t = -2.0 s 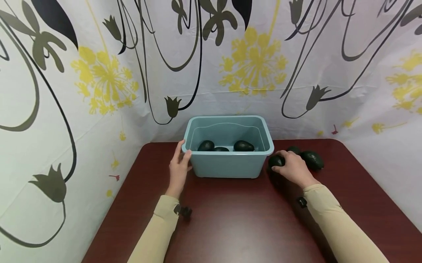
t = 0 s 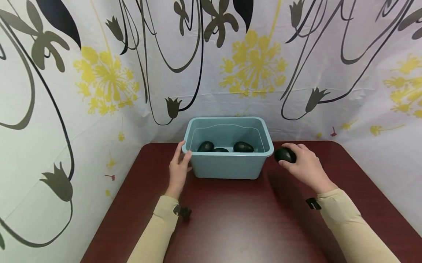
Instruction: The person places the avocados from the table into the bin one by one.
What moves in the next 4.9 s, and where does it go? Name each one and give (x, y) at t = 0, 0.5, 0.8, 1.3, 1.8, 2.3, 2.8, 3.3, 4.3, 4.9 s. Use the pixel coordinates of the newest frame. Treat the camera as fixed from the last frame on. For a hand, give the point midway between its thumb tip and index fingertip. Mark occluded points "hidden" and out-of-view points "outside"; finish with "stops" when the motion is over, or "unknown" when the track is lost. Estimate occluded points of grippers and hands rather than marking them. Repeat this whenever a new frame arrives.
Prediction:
dark green avocado: (285, 156) (286, 153) (286, 150) (286, 147) (282, 143) (276, 134) (268, 124) (257, 113) (239, 107) (237, 110)
right hand: (285, 153) (286, 151) (286, 148) (285, 146) (281, 141) (274, 133) (268, 123) (259, 111) (240, 104) (238, 107)

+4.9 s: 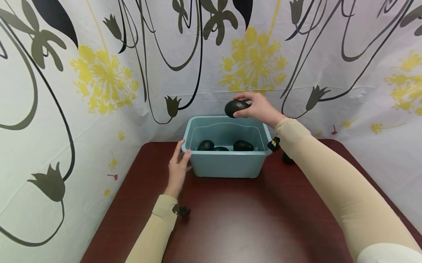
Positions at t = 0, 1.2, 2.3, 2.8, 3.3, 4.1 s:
dark green avocado: (237, 109) (227, 146) stops
right hand: (237, 106) (257, 105) (279, 113) (289, 119) (297, 125) (303, 141)

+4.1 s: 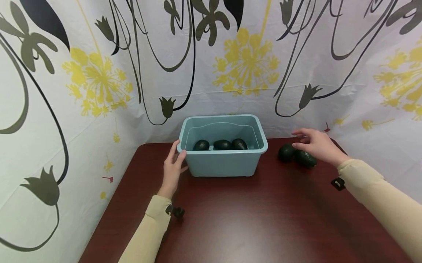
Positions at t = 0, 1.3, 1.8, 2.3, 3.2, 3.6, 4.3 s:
right hand: (295, 139) (306, 153) (303, 153) (302, 153) (307, 153) (309, 151) (311, 150)

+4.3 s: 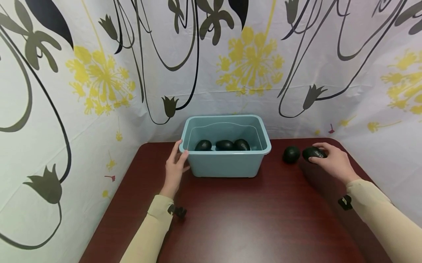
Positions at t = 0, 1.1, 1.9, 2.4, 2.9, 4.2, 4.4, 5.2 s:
dark green avocado: (314, 154) (313, 152) (311, 148) (309, 145) (306, 144) (287, 131) (283, 129) (266, 118)
right hand: (315, 151) (316, 150) (312, 146) (311, 144) (308, 141) (290, 130) (286, 127) (268, 116)

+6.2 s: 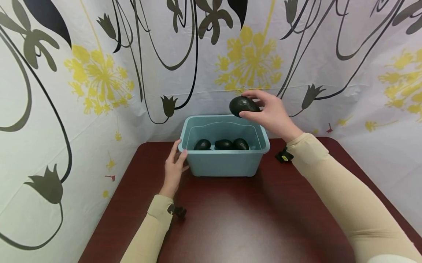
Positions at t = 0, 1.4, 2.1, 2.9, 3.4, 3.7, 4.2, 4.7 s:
dark green avocado: (245, 107) (225, 113) (219, 145) stops
right hand: (245, 104) (225, 110) (224, 118) (237, 119) (246, 119) (251, 120) (261, 121) (272, 123)

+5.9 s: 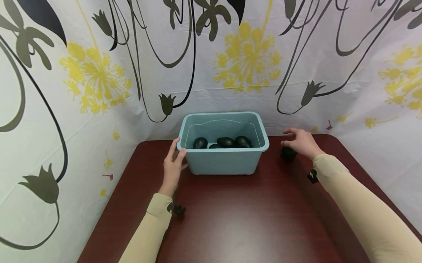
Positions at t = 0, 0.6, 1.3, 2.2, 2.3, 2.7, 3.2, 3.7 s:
right hand: (286, 137) (289, 146) (288, 152) (292, 152) (293, 152) (294, 152) (292, 152) (290, 149)

